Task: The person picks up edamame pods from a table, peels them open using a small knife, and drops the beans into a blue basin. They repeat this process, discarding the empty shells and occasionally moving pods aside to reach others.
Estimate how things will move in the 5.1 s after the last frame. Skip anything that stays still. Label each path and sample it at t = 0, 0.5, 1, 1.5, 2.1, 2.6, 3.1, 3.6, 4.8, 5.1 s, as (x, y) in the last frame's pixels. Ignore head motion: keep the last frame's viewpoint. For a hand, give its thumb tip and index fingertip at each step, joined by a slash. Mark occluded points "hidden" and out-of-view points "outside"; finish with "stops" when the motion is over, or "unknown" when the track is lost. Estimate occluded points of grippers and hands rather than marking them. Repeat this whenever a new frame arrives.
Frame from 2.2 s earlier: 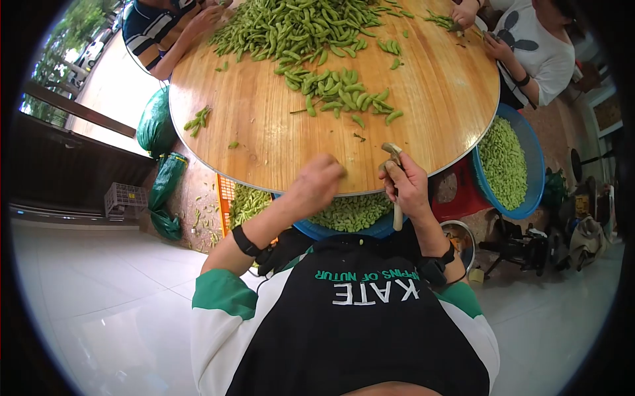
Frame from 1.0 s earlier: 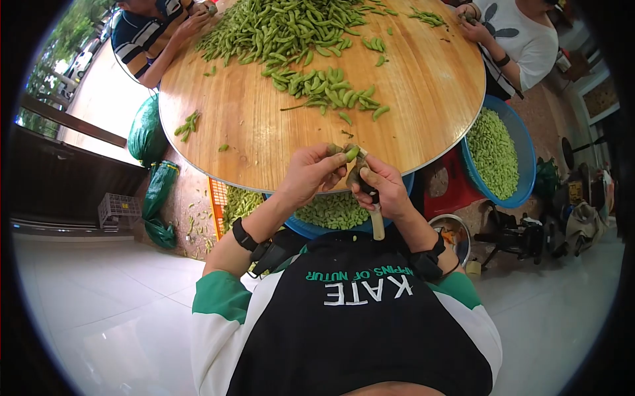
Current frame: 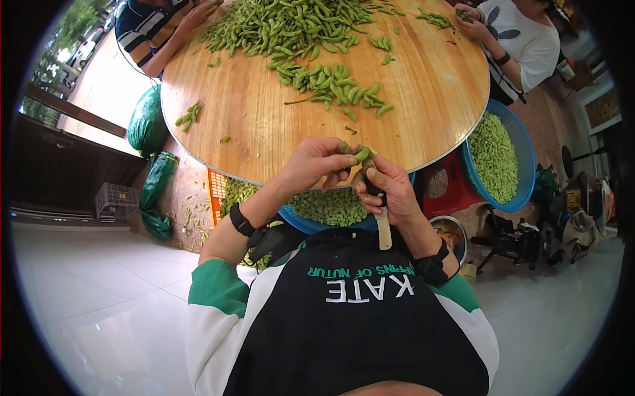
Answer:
small knife with cream handle: (381, 213) (384, 218) (386, 212) (375, 189) (400, 215) (394, 202) (388, 195) (386, 194) (390, 213) (393, 215)
green edamame pod: (362, 154) (361, 157) (365, 162) (363, 170) (379, 169) hidden hidden hidden hidden hidden
long bean stalk: (298, 101) (298, 101) (298, 101) (298, 101) (298, 101) (299, 101) (269, 110) (240, 119) stops
edamame pod with stem: hidden hidden hidden hidden hidden hidden hidden (332, 109) (373, 159) (374, 158)
left hand: (351, 159)/(351, 163) (352, 169)/(347, 160) (357, 153)/(359, 165) (357, 168)/(367, 168) (371, 178)/(380, 167) (286, 111)/(285, 107) (244, 116)/(245, 108) (332, 121)/(330, 118) (364, 163)/(361, 159) (357, 167)/(356, 163)
right hand: (375, 170)/(359, 158) (374, 165)/(364, 163) (374, 175)/(365, 168) (367, 184)/(367, 168) (384, 178)/(379, 162) (374, 169)/(371, 152) (369, 160)/(365, 147) (380, 154)/(369, 139) (384, 166)/(371, 163) (387, 163)/(371, 154)

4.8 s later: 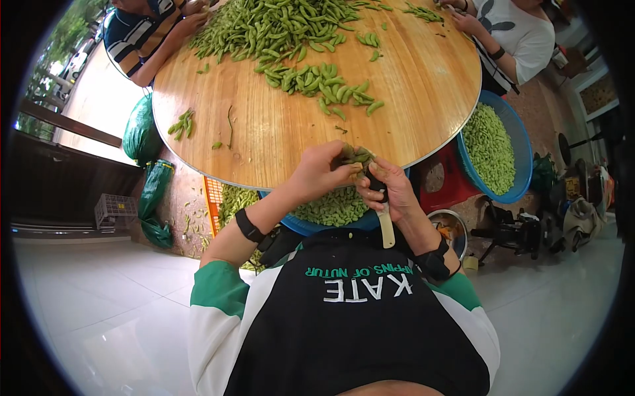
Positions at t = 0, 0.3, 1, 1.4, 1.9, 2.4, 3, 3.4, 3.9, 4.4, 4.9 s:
small knife with cream handle: (383, 211) (386, 213) (387, 218) (385, 208) (383, 204) (388, 207) (381, 204) (382, 203) (376, 200) (379, 204) (373, 193)
edamame pod with stem: (361, 158) (362, 158) (362, 154) (358, 153) (352, 161) (357, 157) (226, 131) stops
small edamame pod: (338, 112) (338, 112) (338, 112) (338, 112) (338, 112) (338, 112) (338, 112) (342, 112) (358, 147) (358, 156) (357, 183)
left hand: (355, 162)/(352, 158) (347, 166)/(346, 162) (357, 163)/(351, 157) (355, 150)/(357, 149) (353, 160)/(358, 158) (351, 158)/(357, 154) (281, 127)/(287, 116) (336, 119)/(339, 112) (355, 153)/(354, 146) (352, 157)/(355, 154) (353, 173)/(352, 175)
right hand: (375, 164)/(361, 162) (377, 161)/(361, 153) (380, 162)/(366, 156) (382, 161)/(364, 144) (366, 176)/(355, 158) (373, 169)/(359, 156) (368, 164)/(357, 154) (369, 165)/(359, 155) (369, 158)/(356, 145) (369, 168)/(358, 155) (356, 190)/(359, 170)

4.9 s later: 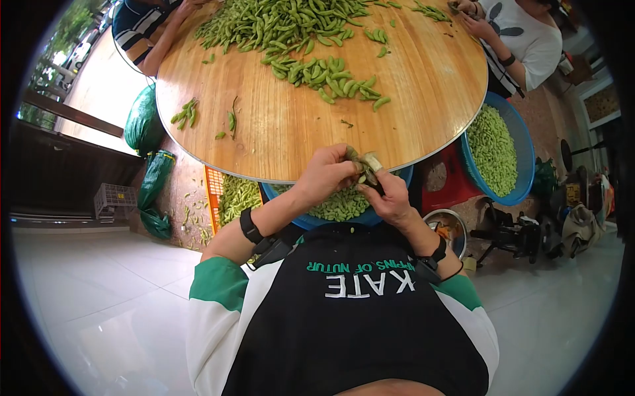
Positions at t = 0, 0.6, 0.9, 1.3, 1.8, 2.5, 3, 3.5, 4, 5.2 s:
small knife with cream handle: (378, 188) (377, 193) (381, 188) (388, 184) (377, 200) (382, 211) (377, 207) (375, 178) (362, 193) (379, 194)
small dark stem scrap: (347, 123) (352, 133) (306, 129) (249, 129) stops
green edamame pod: (326, 97) (326, 97) (326, 97) (327, 96) (359, 141) (361, 155) (355, 147) (360, 161) (270, 157) hidden
left hand: (358, 167)/(357, 169) (344, 134)/(346, 129) (259, 115)/(258, 113) (318, 101)/(312, 96) (349, 145)/(348, 152) (349, 153)/(355, 159) (351, 158)/(347, 164) (352, 175)/(348, 172) (258, 146)/(264, 138) (333, 116)/(335, 117)
right hand: (361, 185)/(364, 164) (359, 194)/(360, 179) (364, 188)/(365, 174) (371, 181)/(369, 163) (370, 157)/(355, 142) (378, 165)/(364, 164) (369, 159)/(359, 158) (365, 172)/(370, 158) (353, 194)/(354, 185) (374, 153)/(361, 138)

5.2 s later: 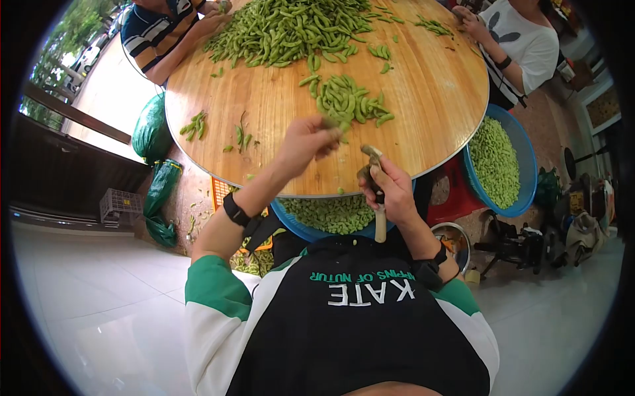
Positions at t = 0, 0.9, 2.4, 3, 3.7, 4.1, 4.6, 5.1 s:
small knife with cream handle: (380, 208) (383, 214) (386, 225) (403, 227) (396, 220) (394, 221) (383, 218) (381, 220)
green edamame pod: (338, 128) (365, 160) (363, 174) (380, 180) (340, 183) hidden hidden hidden
green edamame pod: hidden (323, 132) (323, 132) (323, 132) (323, 132) (323, 128) (338, 146) (361, 164)
left hand: (337, 132)/(338, 134) (356, 166)/(359, 160) (367, 173)/(372, 174) (370, 187)/(374, 163) (338, 199)/(343, 192) (337, 150)/(330, 143) (326, 151)/(329, 146) (352, 170)/(353, 164)
right hand: (375, 169)/(363, 154) (375, 176)/(361, 157) (375, 187)/(364, 181) (392, 189)/(378, 182) (388, 182)/(375, 173) (387, 183)/(374, 174) (374, 176)/(361, 168) (376, 180)/(359, 167)

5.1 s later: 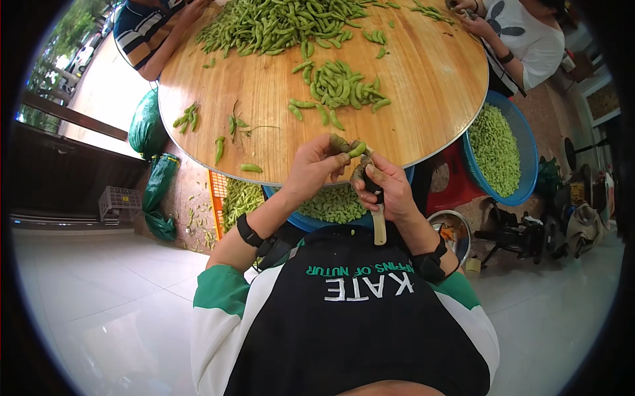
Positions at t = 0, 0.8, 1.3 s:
right hand: (372, 167)/(354, 153) (375, 161)/(366, 160) (373, 165)/(362, 162)

